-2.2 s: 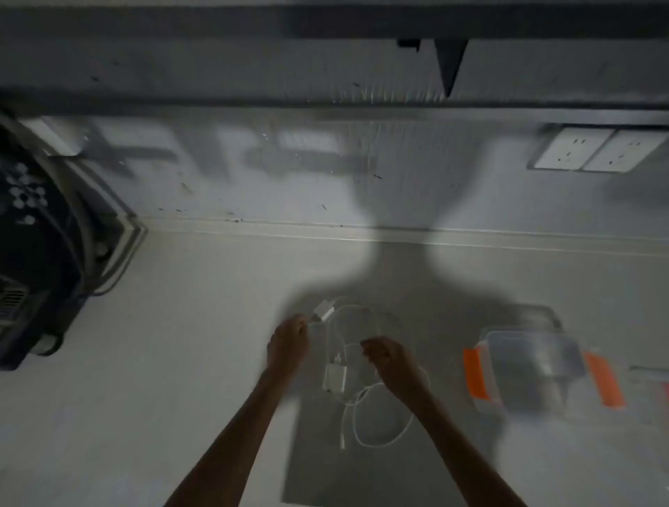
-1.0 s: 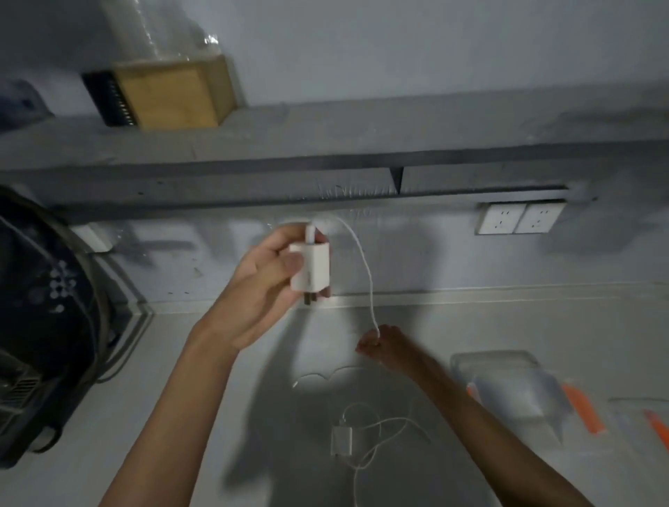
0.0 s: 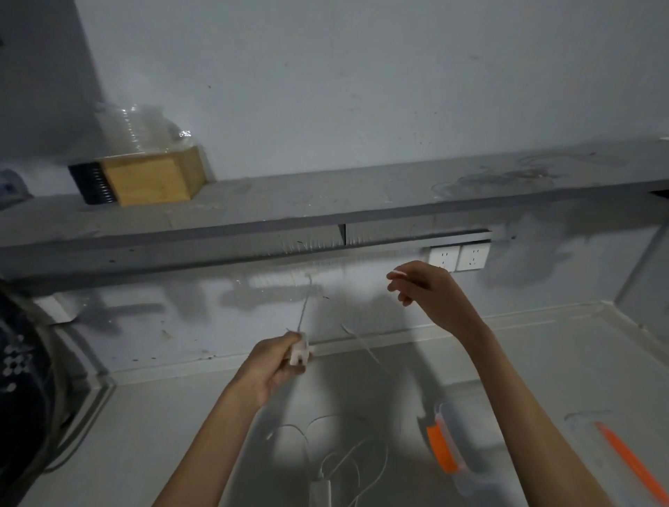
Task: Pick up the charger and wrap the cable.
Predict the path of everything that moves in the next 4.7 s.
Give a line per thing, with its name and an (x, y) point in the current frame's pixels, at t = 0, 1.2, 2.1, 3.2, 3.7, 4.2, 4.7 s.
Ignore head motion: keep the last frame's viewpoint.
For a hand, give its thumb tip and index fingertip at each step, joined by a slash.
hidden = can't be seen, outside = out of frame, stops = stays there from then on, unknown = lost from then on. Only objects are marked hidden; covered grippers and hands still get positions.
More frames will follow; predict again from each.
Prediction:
white charger with cable: (299, 352) (345, 331) (394, 350) (511, 374) (521, 376) (392, 233) (372, 273)
left hand: (306, 337)/(313, 342) (349, 325)/(360, 311) (392, 337)/(413, 338) (516, 382)/(502, 370) (509, 374)/(506, 357) (394, 243)/(391, 233) (353, 275)/(351, 276)
right hand: (398, 282)/(390, 280) (376, 341)/(362, 344) (437, 319)/(406, 344) (505, 339)/(491, 301) (517, 296)/(501, 294) (420, 350)/(410, 378) (483, 374)/(445, 354)

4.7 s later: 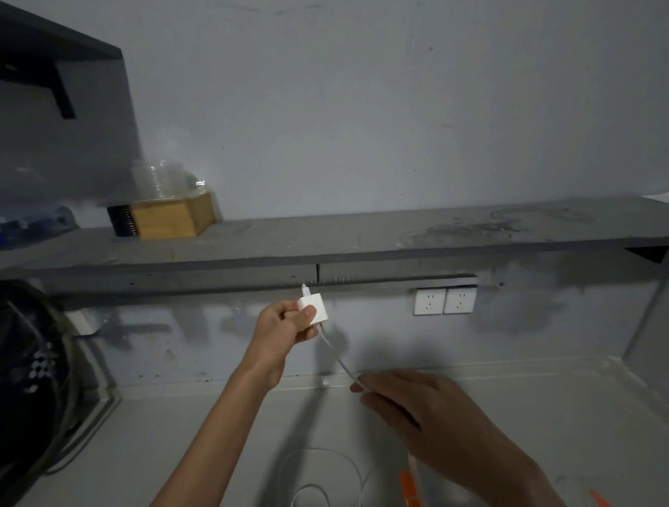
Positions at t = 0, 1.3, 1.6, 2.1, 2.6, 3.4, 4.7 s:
white charger with cable: (313, 308) (327, 254) (316, 283) (390, 352) (365, 297) (392, 366) (402, 372)
left hand: (311, 310)/(311, 310) (320, 261)/(322, 251) (311, 286)/(309, 279) (373, 354)/(393, 333) (368, 301)/(371, 279) (369, 372)/(388, 348) (381, 379)/(400, 351)
right hand: (367, 397)/(353, 380) (366, 355)/(352, 368) (368, 401)/(354, 395) (413, 255)/(405, 257) (371, 316)/(365, 333) (415, 263)/(406, 267) (420, 285)/(414, 290)

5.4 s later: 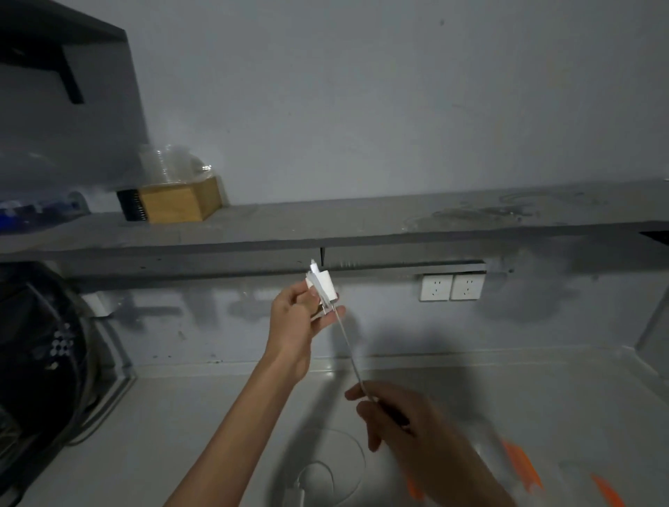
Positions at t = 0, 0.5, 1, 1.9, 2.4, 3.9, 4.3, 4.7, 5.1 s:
white charger with cable: (323, 287) (400, 376) (351, 307) (345, 331) (376, 358) (368, 333) (317, 282) (386, 362) (379, 369)
left hand: (315, 294)/(323, 288) (386, 378)/(394, 360) (346, 318)/(356, 302) (340, 329)/(352, 333) (367, 350)/(368, 357) (359, 339)/(372, 315) (307, 288)/(316, 281) (372, 369)/(385, 347) (378, 365)/(389, 349)
right hand: (359, 403)/(344, 403) (427, 272)/(417, 276) (377, 337)/(364, 347) (405, 370)/(392, 377) (406, 310)/(396, 317) (379, 288)/(372, 287) (342, 379)/(330, 382) (395, 290)/(385, 292) (404, 286)/(397, 289)

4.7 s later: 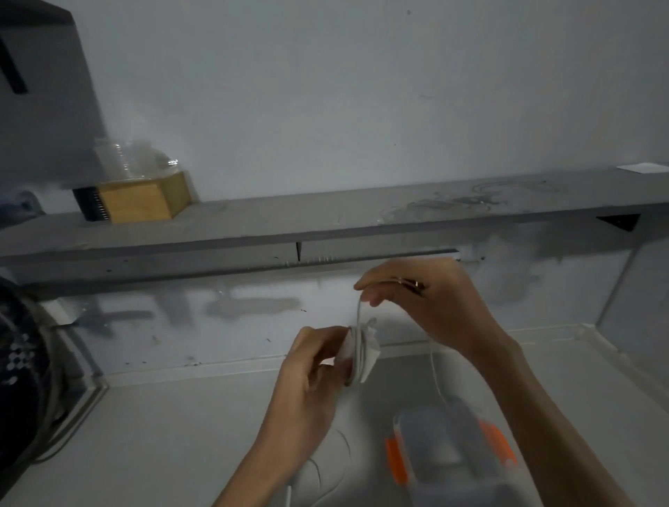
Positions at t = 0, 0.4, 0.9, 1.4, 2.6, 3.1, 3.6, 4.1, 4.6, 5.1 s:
white charger with cable: (363, 353) (356, 361) (314, 337) (368, 382) (354, 366) (364, 366) (350, 388) (349, 381) (348, 397) (346, 424)
left hand: (350, 361)/(362, 339) (355, 356)/(365, 339) (303, 351)/(313, 341) (361, 375)/(374, 378) (356, 379)/(356, 347) (358, 370)/(368, 347) (350, 383)/(353, 358) (337, 364)/(350, 352) (342, 379)/(350, 358) (342, 404)/(347, 369)
right hand: (370, 281)/(360, 283) (379, 276)/(372, 279) (334, 416)/(318, 407) (382, 322)/(378, 322) (359, 392)/(369, 351) (371, 378)/(373, 348) (373, 374)/(351, 362) (378, 363)/(365, 356) (364, 377)/(348, 377) (364, 409)/(352, 414)

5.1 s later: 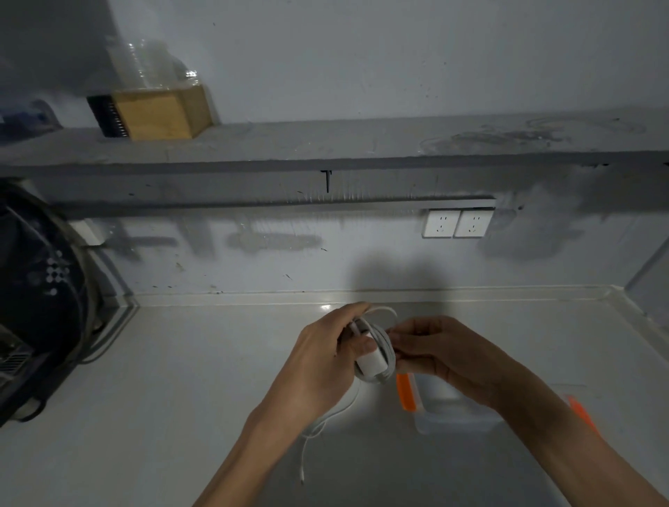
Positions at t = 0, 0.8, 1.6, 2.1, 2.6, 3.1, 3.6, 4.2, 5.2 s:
white charger with cable: (372, 352) (319, 347) (294, 313) (298, 330) (295, 336) (306, 345) (304, 357) (281, 328) (285, 330)
left hand: (370, 333)/(377, 301) (337, 359)/(326, 287) (301, 309)/(295, 257) (291, 306)/(312, 276) (291, 315)/(312, 288) (307, 321)/(325, 300) (308, 327)/(330, 308) (281, 307)/(277, 295) (279, 305)/(294, 292)
right hand: (391, 340)/(378, 344) (353, 349)/(349, 349) (322, 314)/(307, 314) (319, 306)/(311, 282) (316, 320)/(309, 300) (328, 342)/(324, 312) (313, 357)/(314, 303) (293, 325)/(293, 311) (302, 318)/(289, 295)

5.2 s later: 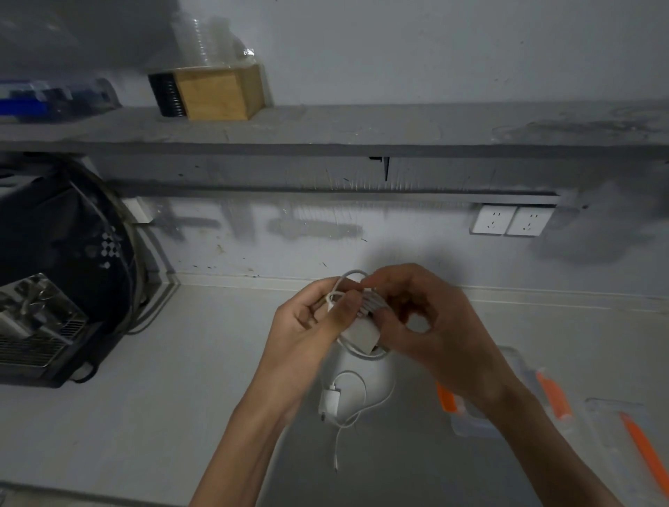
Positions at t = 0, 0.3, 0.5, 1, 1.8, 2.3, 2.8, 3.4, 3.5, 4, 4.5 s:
white charger with cable: (359, 324) (349, 313) (348, 312) (310, 312) (304, 309) (306, 304) (315, 300) (324, 313) (320, 319) (349, 322) (458, 336)
left hand: (356, 298)/(366, 285) (354, 291)/(357, 277) (360, 299)/(356, 271) (306, 306)/(303, 276) (299, 323)/(292, 281) (292, 317)/(299, 281) (312, 309)/(307, 278) (327, 334)/(322, 300) (320, 336)/(314, 301) (346, 333)/(338, 303) (457, 341)/(446, 321)
right hand: (376, 313)/(366, 288) (364, 319)/(361, 292) (369, 309)/(367, 305) (384, 311)/(385, 310) (328, 311)/(329, 307) (335, 314)/(334, 304) (347, 309)/(348, 299) (353, 330)/(356, 305) (338, 336)/(344, 309) (383, 337)/(380, 318) (498, 336)/(475, 317)

